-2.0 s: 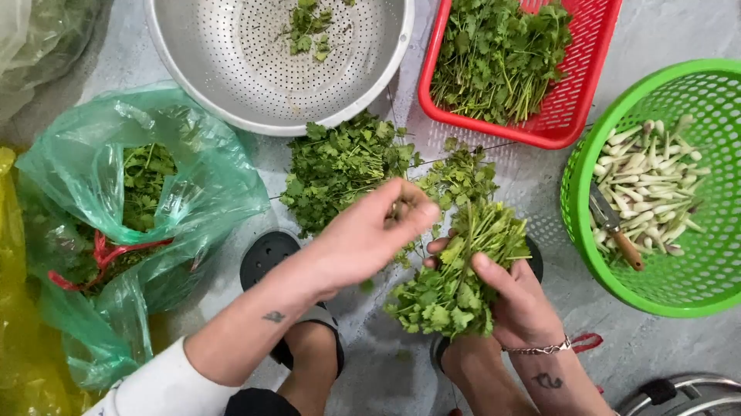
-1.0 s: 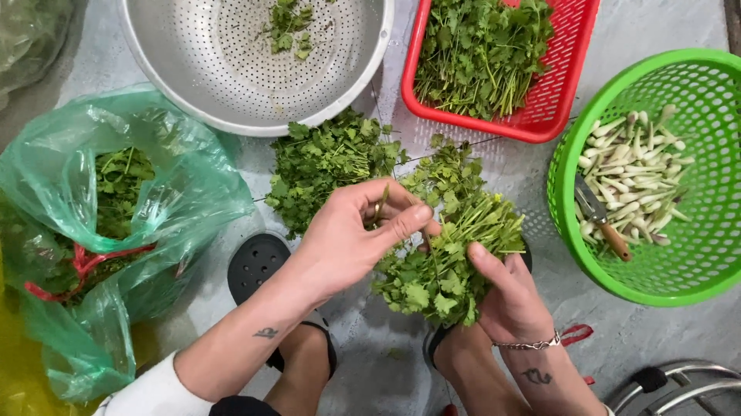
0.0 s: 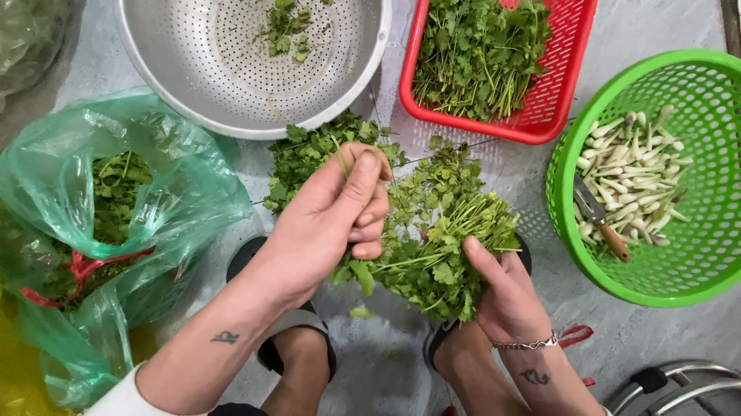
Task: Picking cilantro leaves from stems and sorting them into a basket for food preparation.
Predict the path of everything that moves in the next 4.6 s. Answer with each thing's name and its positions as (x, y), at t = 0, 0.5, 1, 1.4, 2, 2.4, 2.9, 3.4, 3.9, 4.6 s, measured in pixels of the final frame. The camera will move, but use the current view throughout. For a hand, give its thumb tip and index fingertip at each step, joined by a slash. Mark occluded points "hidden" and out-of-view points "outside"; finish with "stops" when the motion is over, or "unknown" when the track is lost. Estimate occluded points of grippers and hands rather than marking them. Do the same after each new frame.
bunch of cilantro: (452, 257) (457, 257) (454, 255) (452, 257) (448, 255) (451, 255) (456, 255) (459, 270) (451, 233) (449, 241)
few cilantro sprigs: hidden hidden hidden hidden hidden (398, 232) (373, 237) (390, 95) (470, 64) hidden
left hand: (375, 163)/(385, 187) (434, 280)/(424, 249) (417, 251)/(414, 246) (432, 272)/(417, 238) (408, 237)/(408, 237) (427, 264)/(416, 231) (395, 212)/(403, 231) (412, 65)/(409, 88) (467, 111)/(484, 74) (412, 168)/(416, 168)
right hand: (465, 245)/(507, 279) (466, 245)/(445, 236) (450, 261)/(439, 240) (441, 269)/(486, 287) (473, 244)/(448, 244) (446, 255)/(447, 266) (469, 243)/(453, 249) (475, 254)/(470, 250) (467, 220)/(506, 246) (465, 235)/(509, 259)

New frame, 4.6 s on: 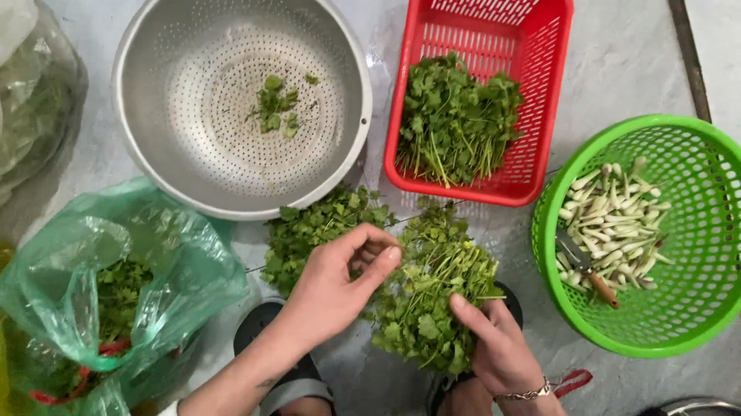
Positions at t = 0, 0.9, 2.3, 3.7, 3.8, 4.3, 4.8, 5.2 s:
bunch of cilantro: (440, 306) (468, 318) (471, 316) (463, 315) (464, 315) (468, 310) (472, 307) (465, 313)
left hand: (396, 261)/(400, 255) (443, 276)/(447, 253) (446, 243)/(454, 249) (443, 246)/(459, 246) (443, 248)/(456, 246) (423, 258)/(432, 244) (487, 296)/(468, 280) (472, 279)/(460, 272)
right hand: (454, 301)/(498, 324) (497, 310)/(456, 275) (460, 319)/(450, 279) (479, 308)/(461, 277) (479, 307)/(460, 276) (479, 306)/(461, 277) (447, 326)/(501, 340) (451, 323)/(507, 338)

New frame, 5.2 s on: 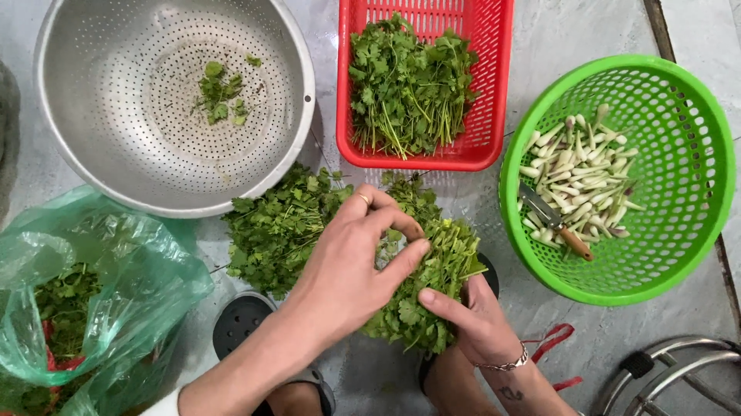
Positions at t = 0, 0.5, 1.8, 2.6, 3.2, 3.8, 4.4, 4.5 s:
bunch of cilantro: (434, 283) (433, 283) (427, 292) (435, 271) (440, 272) (439, 261) (443, 266) (442, 268)
left hand: (425, 248)/(416, 243) (429, 265)/(420, 258) (387, 200)/(400, 198) (416, 268)/(401, 260) (403, 237)/(417, 233) (418, 253)/(412, 231) (430, 267)/(403, 215) (419, 258)/(415, 235)
right hand: (421, 294)/(477, 302) (417, 293)/(424, 282) (419, 294)/(408, 258) (449, 274)/(481, 283) (453, 255)/(497, 263) (455, 251)/(482, 265) (431, 282)/(438, 250) (436, 275)/(437, 253)

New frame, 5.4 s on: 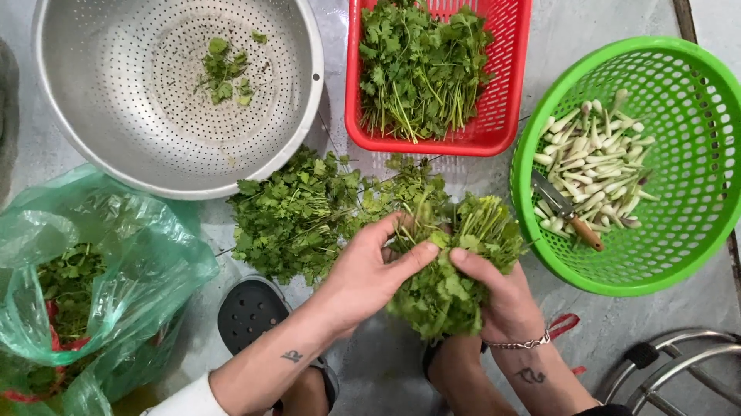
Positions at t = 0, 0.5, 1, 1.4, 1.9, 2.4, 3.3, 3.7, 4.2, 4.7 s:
bunch of cilantro: (454, 266) (451, 266) (447, 267) (448, 263) (461, 257) (458, 257) (449, 267) (429, 251) (417, 248) (396, 248)
left hand: (436, 250)/(432, 223) (435, 245)/(437, 225) (441, 245)/(398, 204) (441, 240)/(399, 206) (409, 223)/(375, 212) (455, 260)/(390, 207) (445, 250)/(454, 225) (429, 247)/(442, 233) (429, 252)/(371, 222) (404, 254)/(342, 227)
right hand: (452, 254)/(445, 224) (436, 261)/(445, 224) (438, 262)/(444, 230) (448, 258)/(449, 225) (503, 221)/(454, 208) (469, 246)/(465, 240) (466, 242)/(437, 237) (463, 232)/(469, 282) (467, 228)/(498, 268) (460, 242)/(453, 210)

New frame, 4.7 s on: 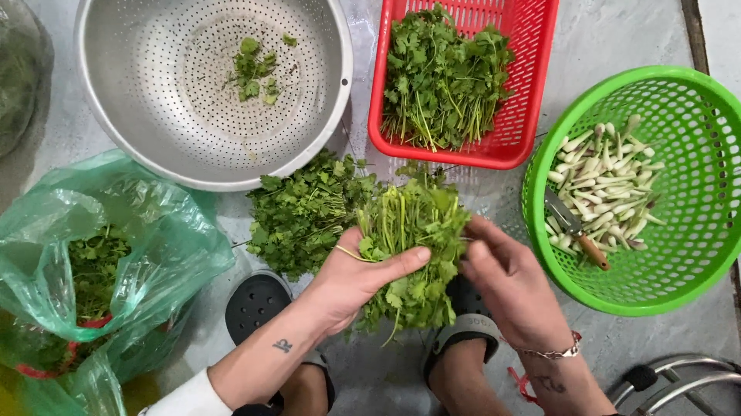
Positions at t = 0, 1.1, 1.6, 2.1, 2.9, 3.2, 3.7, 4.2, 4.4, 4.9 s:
bunch of cilantro: (411, 252) (409, 255) (407, 248) (392, 232) (413, 251) (398, 243) (352, 223) (354, 225) (357, 226) (362, 230)
small handful of cilantro: hidden hidden hidden hidden hidden (475, 237) (487, 225) (529, 282) (541, 291) (553, 220)
left hand: (421, 257)/(357, 229) (419, 249)/(360, 232) (415, 243)/(361, 224) (397, 227)/(335, 218) (427, 271)/(402, 239) (410, 233)/(351, 221) (371, 195)/(384, 188) (377, 201)/(392, 196) (377, 201)/(391, 189) (381, 207)/(391, 189)
right hand: (474, 250)/(466, 220) (469, 236)/(467, 204) (457, 280)/(462, 264) (553, 256)/(552, 247) (427, 256)/(427, 224) (467, 228)/(439, 222) (536, 196)/(504, 187) (598, 186)/(592, 236) (641, 198)/(618, 249) (632, 168)/(586, 152)

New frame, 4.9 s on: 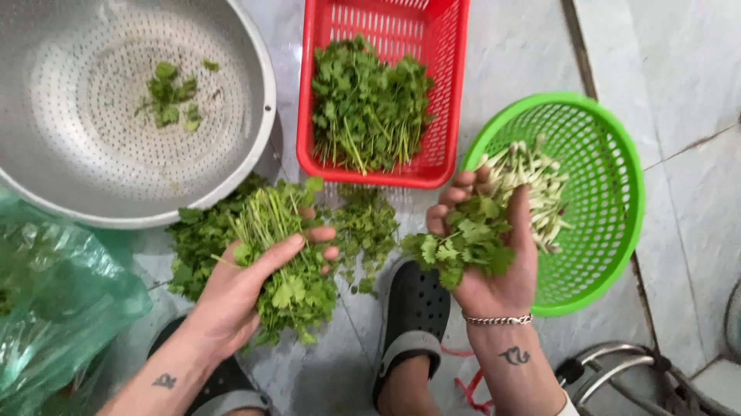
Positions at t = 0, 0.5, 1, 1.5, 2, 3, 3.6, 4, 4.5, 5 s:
bunch of cilantro: (285, 261) (285, 263) (298, 265) (322, 267) (327, 257) (339, 254) (345, 309) (358, 306) (370, 294) (387, 273)
small handful of cilantro: (465, 238) (441, 130) (390, 110) hidden hidden hidden hidden hidden hidden hidden
left hand: (301, 237)/(316, 216) (299, 237)/(300, 225) (310, 240)/(253, 246) (341, 264)/(332, 237) (323, 243)/(286, 222) (335, 242)/(299, 203) (348, 300)/(324, 259) (359, 290)/(310, 267) (360, 298)/(333, 258) (353, 257)/(359, 233)
right hand: (525, 187)/(486, 174) (496, 68)/(430, 69) (421, 77)/(412, 79) (337, 261)/(348, 249) (373, 230)/(371, 234) (358, 238)/(366, 237) (368, 288)/(375, 271) (397, 286)/(397, 266) (406, 279)/(397, 246) (412, 266)/(414, 249)

